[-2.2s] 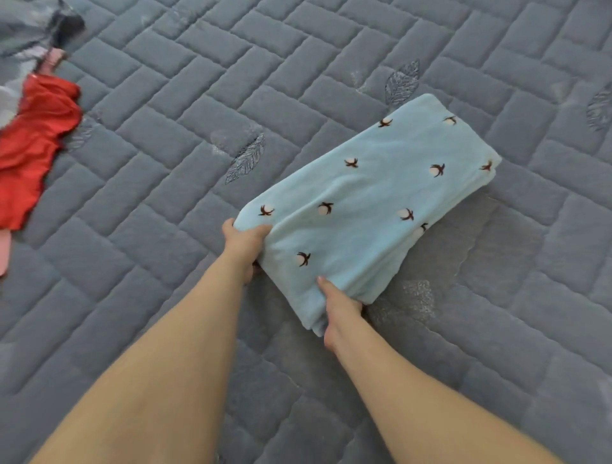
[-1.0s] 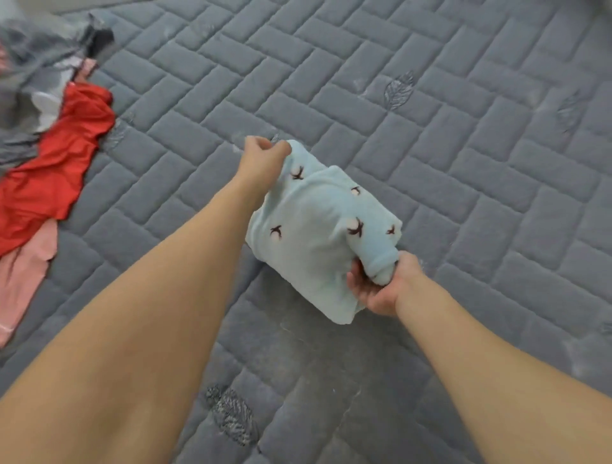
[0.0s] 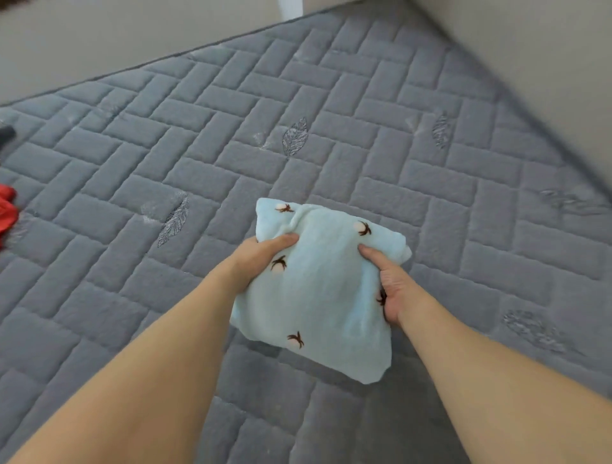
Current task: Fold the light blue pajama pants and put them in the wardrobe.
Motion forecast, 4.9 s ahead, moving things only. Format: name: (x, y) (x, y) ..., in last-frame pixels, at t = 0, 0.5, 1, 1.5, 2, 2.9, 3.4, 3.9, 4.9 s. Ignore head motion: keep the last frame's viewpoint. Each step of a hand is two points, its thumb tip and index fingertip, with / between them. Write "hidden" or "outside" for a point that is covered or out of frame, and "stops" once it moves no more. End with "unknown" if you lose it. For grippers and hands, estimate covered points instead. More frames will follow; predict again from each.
light blue pajama pants: (318, 285) outside hidden hidden hidden hidden hidden hidden hidden

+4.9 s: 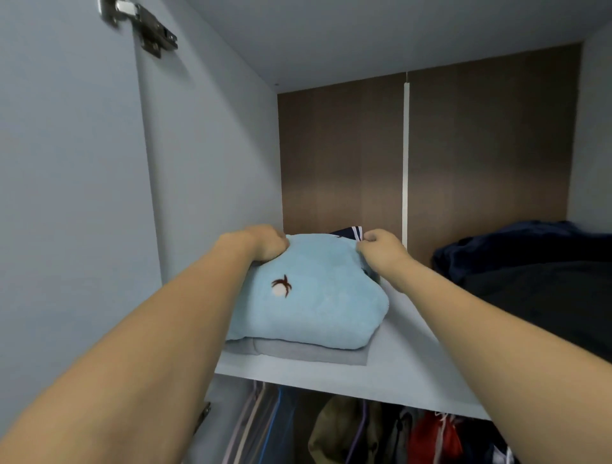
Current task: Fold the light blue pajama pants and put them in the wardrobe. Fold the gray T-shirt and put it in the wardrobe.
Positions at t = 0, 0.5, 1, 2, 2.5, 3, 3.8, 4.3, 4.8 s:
light blue pajama pants: (308, 290) (260, 278) (260, 278) hidden hidden hidden hidden hidden hidden
left hand: (287, 237)/(286, 239) (389, 204)/(384, 194) unknown
right hand: (365, 247)/(360, 251) (495, 238)/(511, 208) unknown

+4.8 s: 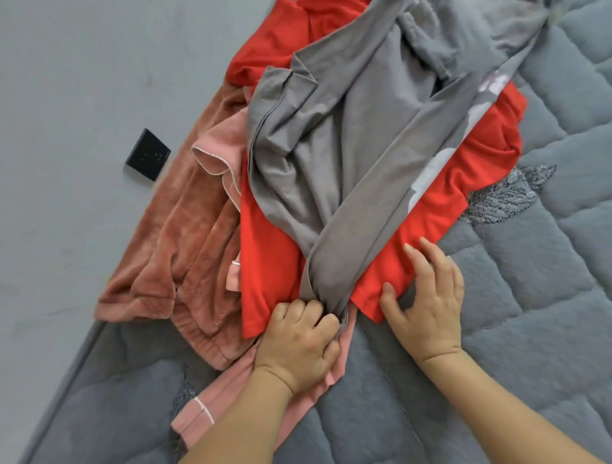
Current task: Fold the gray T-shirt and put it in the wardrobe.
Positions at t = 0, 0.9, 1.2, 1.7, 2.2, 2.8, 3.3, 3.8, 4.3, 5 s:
gray T-shirt: (373, 134) (420, 268) outside outside outside outside outside outside outside outside
left hand: (332, 334)/(323, 329) (328, 338)/(315, 331) outside outside outside outside outside outside outside outside
right hand: (389, 279)/(406, 242) (434, 361)/(451, 358) outside outside outside outside outside outside outside outside

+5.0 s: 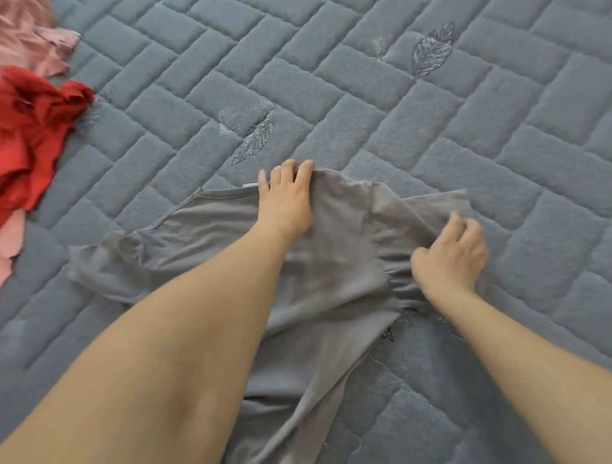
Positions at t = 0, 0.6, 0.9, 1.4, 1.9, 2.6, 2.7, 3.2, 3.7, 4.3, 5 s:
gray T-shirt: (287, 306) (264, 285) (271, 246) (265, 217) (258, 222) (229, 238) (218, 236) (214, 236) (200, 235) (230, 255) (230, 270)
left hand: (300, 207)/(308, 167) (192, 162)/(186, 166) (219, 128)/(196, 115) (226, 151)/(204, 135) (198, 183)/(172, 168) (132, 199)/(124, 206) (112, 177)/(104, 185) (136, 218)/(118, 202) (64, 193)/(54, 201) (186, 253)/(154, 222) (298, 377)/(282, 365)
right hand: (427, 255)/(455, 221) (309, 163)/(318, 164) (312, 134)/(330, 116) (314, 141)/(330, 117) (315, 140)/(331, 116) (220, 176)/(220, 148) (221, 176)/(222, 147) (222, 176)/(222, 146) (221, 177)/(222, 147) (220, 175)/(219, 146) (361, 305)/(373, 276)

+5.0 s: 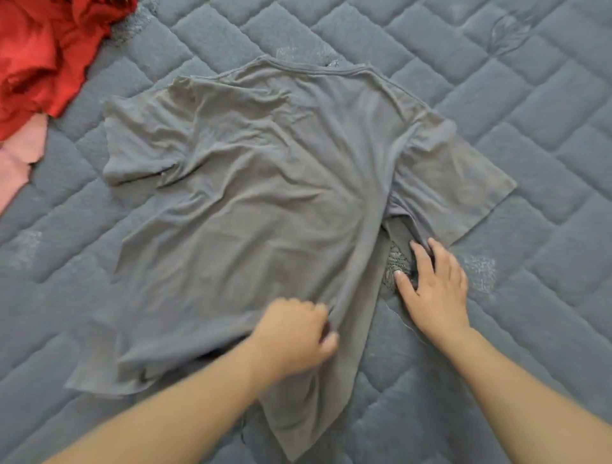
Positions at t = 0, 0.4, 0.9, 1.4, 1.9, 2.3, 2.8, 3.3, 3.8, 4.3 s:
gray T-shirt: (277, 215) (280, 229) (271, 235) (270, 243) (261, 227) (292, 205) (296, 170) (292, 180) (288, 203) (290, 197)
left hand: (335, 329)/(316, 317) (286, 363)/(276, 360) (239, 381)/(245, 360) (126, 341)/(98, 337) (176, 258)/(163, 222) (260, 142)/(241, 110) (259, 72)/(253, 73) (259, 48)/(258, 44) (265, 134)/(255, 100) (268, 138)/(258, 103)
right hand: (400, 273)/(415, 248) (367, 340)/(375, 351) (347, 403)/(353, 418) (223, 408)/(241, 379) (257, 251)/(264, 254) (322, 115)/(355, 86) (357, 86)/(370, 68) (369, 90)/(364, 77) (316, 133)/(329, 104) (318, 130)/(326, 104)

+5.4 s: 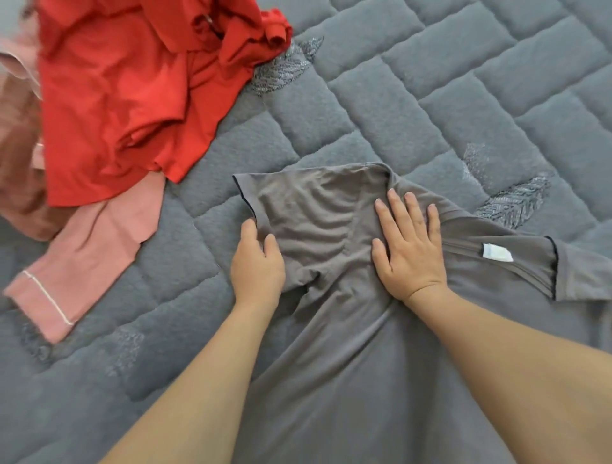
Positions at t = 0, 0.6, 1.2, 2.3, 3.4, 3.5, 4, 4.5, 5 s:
gray T-shirt: (411, 354) (423, 382) (462, 369) (448, 409) (462, 426) (460, 425) (424, 455) outside outside
left hand: (267, 235)/(259, 223) (322, 209)/(323, 223) (416, 259)/(402, 217) outside (504, 366)/(473, 313) (502, 367)/(471, 312) outside/(379, 438) outside/(219, 463) outside
right hand: (378, 239)/(383, 200) (419, 246)/(437, 205) (490, 282)/(518, 240) outside (527, 323)/(550, 285) (528, 324)/(550, 286) outside/(485, 431) (260, 357)/(280, 359) (354, 407)/(363, 391)

